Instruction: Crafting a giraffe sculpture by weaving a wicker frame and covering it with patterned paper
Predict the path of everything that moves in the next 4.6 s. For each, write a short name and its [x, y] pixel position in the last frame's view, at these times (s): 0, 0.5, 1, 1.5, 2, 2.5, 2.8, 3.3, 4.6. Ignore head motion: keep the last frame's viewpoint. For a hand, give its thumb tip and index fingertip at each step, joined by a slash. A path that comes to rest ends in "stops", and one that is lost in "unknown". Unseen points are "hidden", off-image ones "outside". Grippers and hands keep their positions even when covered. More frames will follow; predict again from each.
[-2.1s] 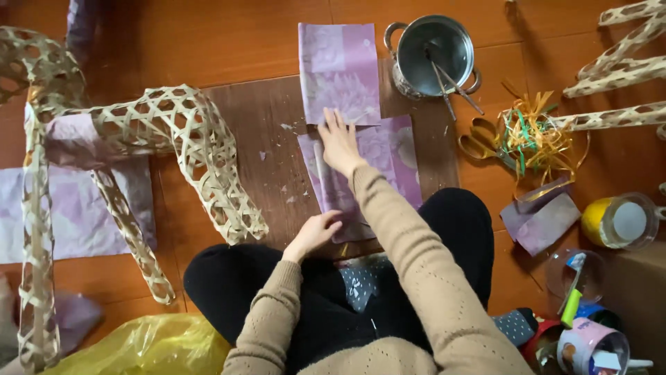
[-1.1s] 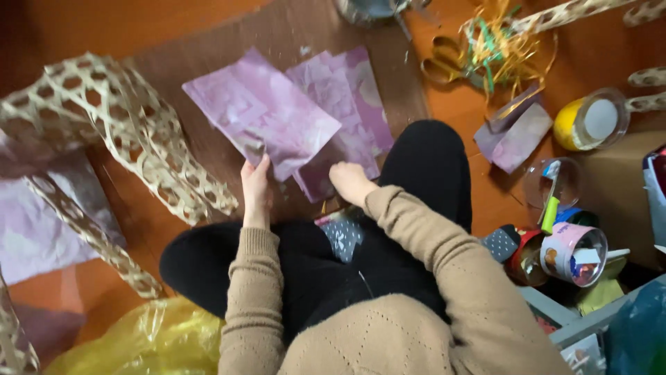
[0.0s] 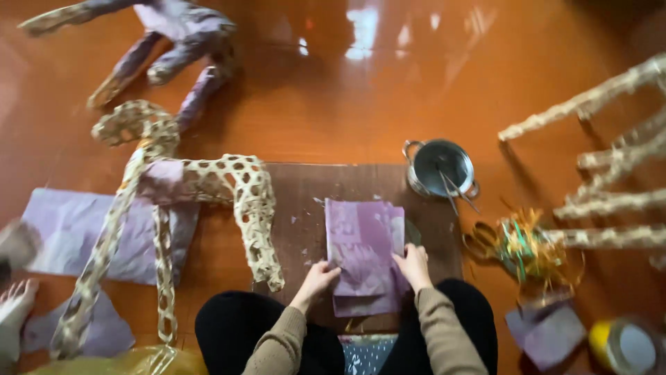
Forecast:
purple patterned paper sheet: [361, 248] [343, 229] stops
pair of glue applicator sticks: [453, 190] [453, 190] [445, 182] [436, 189] [430, 201] [424, 201] [378, 228] [318, 223] [426, 195]
left hand: [342, 268]/[342, 270] [320, 254]/[318, 256] [318, 251]/[316, 253] [318, 251]/[312, 247] [316, 245]/[313, 245] [318, 244]/[322, 242] stops
right hand: [392, 256]/[404, 250] [379, 239]/[386, 221] [455, 199]/[456, 189] [445, 204]/[442, 199] [435, 229]/[426, 224] [431, 232]/[423, 224] [400, 266]/[393, 251] [341, 259]/[334, 236] [433, 233]/[434, 220]

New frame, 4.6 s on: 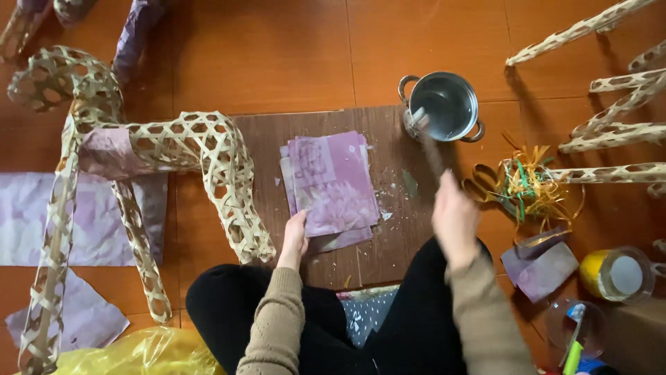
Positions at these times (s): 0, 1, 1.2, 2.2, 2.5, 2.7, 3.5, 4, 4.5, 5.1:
woven wicker giraffe frame: [142, 148] [142, 148] [142, 148] [142, 148] [142, 148] [142, 148] [142, 148] [147, 167] [201, 178] [206, 167]
purple patterned paper sheet: [333, 183] [332, 182] [337, 178] [335, 183] [334, 180] [333, 180] [334, 198] [387, 318] [298, 287] [286, 225]
pair of glue applicator sticks: [432, 151] [368, 162] [332, 182] [371, 157] [403, 212] [338, 193] [439, 140] stops
left hand: [307, 207]/[310, 206] [311, 210]/[315, 212] [313, 208]/[316, 210] [311, 211]/[315, 213] [309, 212]/[314, 214] [309, 212]/[314, 214] [333, 221]/[334, 223] [232, 209]/[242, 208] [242, 226]/[264, 223] [255, 210]/[256, 210]
right hand: [438, 191]/[439, 175] [379, 209]/[381, 182] [353, 216]/[346, 190] [384, 194]/[379, 186] [421, 241]/[415, 231] [373, 218]/[365, 203] [353, 231]/[340, 223] [435, 316]/[419, 318] [275, 207]/[298, 211] [258, 154]/[276, 152]

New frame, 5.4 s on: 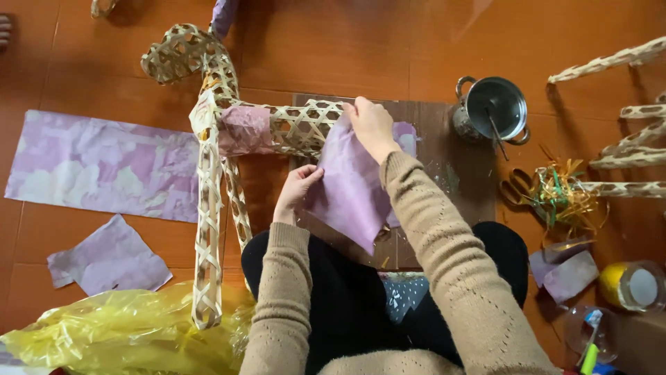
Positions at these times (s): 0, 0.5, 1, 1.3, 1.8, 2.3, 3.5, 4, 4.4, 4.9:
woven wicker giraffe frame: [279, 130] [276, 131] [277, 131] [278, 133] [283, 128] [276, 128] [277, 132] [278, 130] [279, 130] [268, 121]
purple patterned paper sheet: [352, 185] [357, 186] [349, 185] [351, 174] [357, 165] [358, 175] [358, 181] [354, 177] [355, 178] [338, 171]
left hand: [323, 170]/[323, 173] [328, 170]/[327, 173] [328, 170]/[326, 172] [341, 172]/[327, 155] [358, 167]/[331, 156] [351, 164]/[348, 162] [348, 167]/[346, 164] [346, 165]/[348, 167] [346, 162]/[343, 160] [346, 162]/[323, 146]
right hand: [341, 105]/[355, 116] [324, 165]/[343, 137] [330, 161]/[367, 129] [329, 157]/[361, 132] [353, 190]/[364, 170] [386, 190]/[362, 197] [381, 165]/[383, 164] [360, 168]/[355, 165] [356, 171]/[357, 167] [349, 213]/[350, 201]

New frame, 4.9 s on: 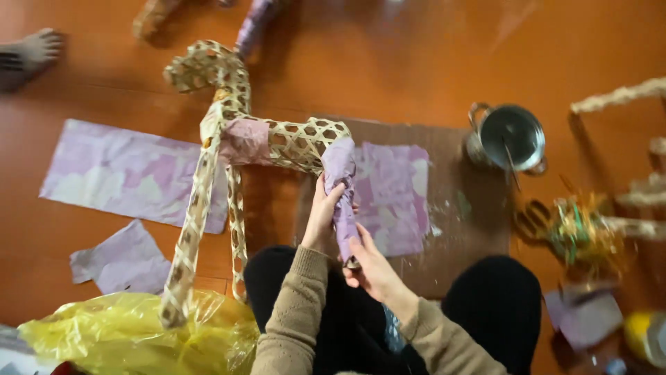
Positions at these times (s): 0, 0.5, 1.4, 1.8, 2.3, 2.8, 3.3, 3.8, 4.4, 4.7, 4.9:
woven wicker giraffe frame: [278, 144] [228, 83] stops
purple patterned paper sheet: [341, 196] [292, 117] [285, 114] stops
purple patterned paper sheet: [390, 198] [390, 198] [412, 211] [422, 211] [419, 200] [393, 188] [395, 190] stops
pair of glue applicator sticks: hidden hidden [524, 150] [497, 154] [467, 187] [381, 182] [407, 247] [399, 228] [398, 229] [430, 245] [427, 249]
left hand: [351, 187]/[331, 170] [301, 183]/[302, 184] [361, 224]/[353, 219] [365, 220]/[359, 210] [369, 210]/[366, 209] [367, 215]/[366, 218] [364, 214]/[365, 216] [367, 213]/[366, 215] [370, 214]/[369, 214] [362, 215]/[360, 216] [363, 215]/[359, 215]
right hand: [350, 238]/[354, 225] [336, 193]/[343, 177] [474, 170]/[483, 171] [494, 171]/[497, 168] [467, 234]/[463, 221] [399, 221]/[390, 198] [415, 239]/[419, 213] [410, 264]/[412, 263] [411, 267]/[407, 257] [431, 287]/[427, 272] [440, 291]/[435, 271]

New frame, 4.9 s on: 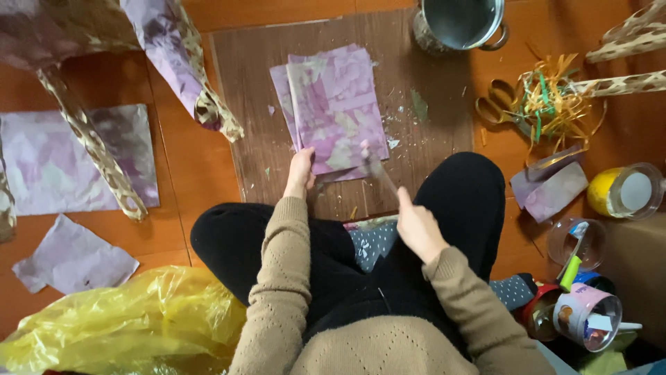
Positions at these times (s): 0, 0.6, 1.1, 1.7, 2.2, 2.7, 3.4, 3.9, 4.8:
woven wicker giraffe frame: [62, 25] [62, 25] [62, 25] [62, 25] [62, 25] [62, 25] [62, 25] [61, 16] [279, 52]
purple patterned paper sheet: [166, 52] [166, 52] [166, 52] [166, 52] [166, 52] [166, 52] [166, 52] [170, 37] [396, 48]
purple patterned paper sheet: [337, 110] [339, 116] [341, 114] [336, 114] [339, 109] [340, 113] [320, 114] [422, 201] [374, 212]
pair of glue applicator sticks: [382, 172] [402, 68] [443, 35] [333, 97] [349, 134] [443, 19] [468, 61] stops
left hand: [315, 145]/[313, 145] [321, 141]/[314, 145] [326, 149]/[321, 145] [327, 156]/[326, 147] [324, 153]/[323, 147] [333, 154]/[331, 153] [317, 148]/[320, 155] outside [312, 202]/[303, 182]
right hand: [401, 212]/[395, 192] [415, 111]/[412, 99] [448, 74]/[443, 68] [361, 140]/[354, 119] [391, 160]/[375, 142] [447, 78]/[445, 76] [338, 148]/[335, 152] [458, 186]/[454, 183] [284, 137]/[293, 136]

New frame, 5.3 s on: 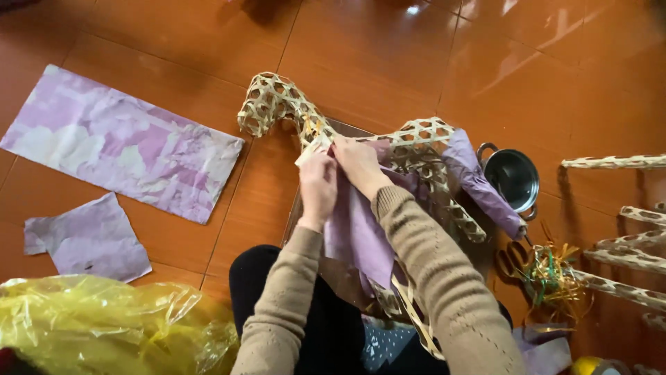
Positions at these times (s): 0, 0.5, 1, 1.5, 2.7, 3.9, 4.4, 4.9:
woven wicker giraffe frame: [387, 151] [394, 148] [395, 151] [398, 151] [393, 154] [396, 162] [392, 150] [400, 155]
purple patterned paper sheet: [479, 184] [481, 179] [482, 180] [484, 182] [457, 174] [484, 212] [480, 188] [497, 198]
purple patterned paper sheet: [359, 227] [362, 220] [364, 225] [364, 214] [347, 193] [350, 204] [346, 196] [358, 196]
left hand: [333, 160]/[333, 156] [339, 162]/[340, 141] [339, 163]/[324, 145] [353, 170]/[329, 151] [337, 177]/[320, 170] [328, 221]/[318, 204] [346, 164]/[350, 179] [347, 208]/[323, 200]
right hand: [335, 146]/[340, 142] [338, 197]/[351, 167] [345, 202]/[352, 184] [343, 196]/[354, 172] [364, 196]/[358, 190] [364, 230]/[370, 202] [364, 222]/[356, 227] [379, 244]/[369, 222]

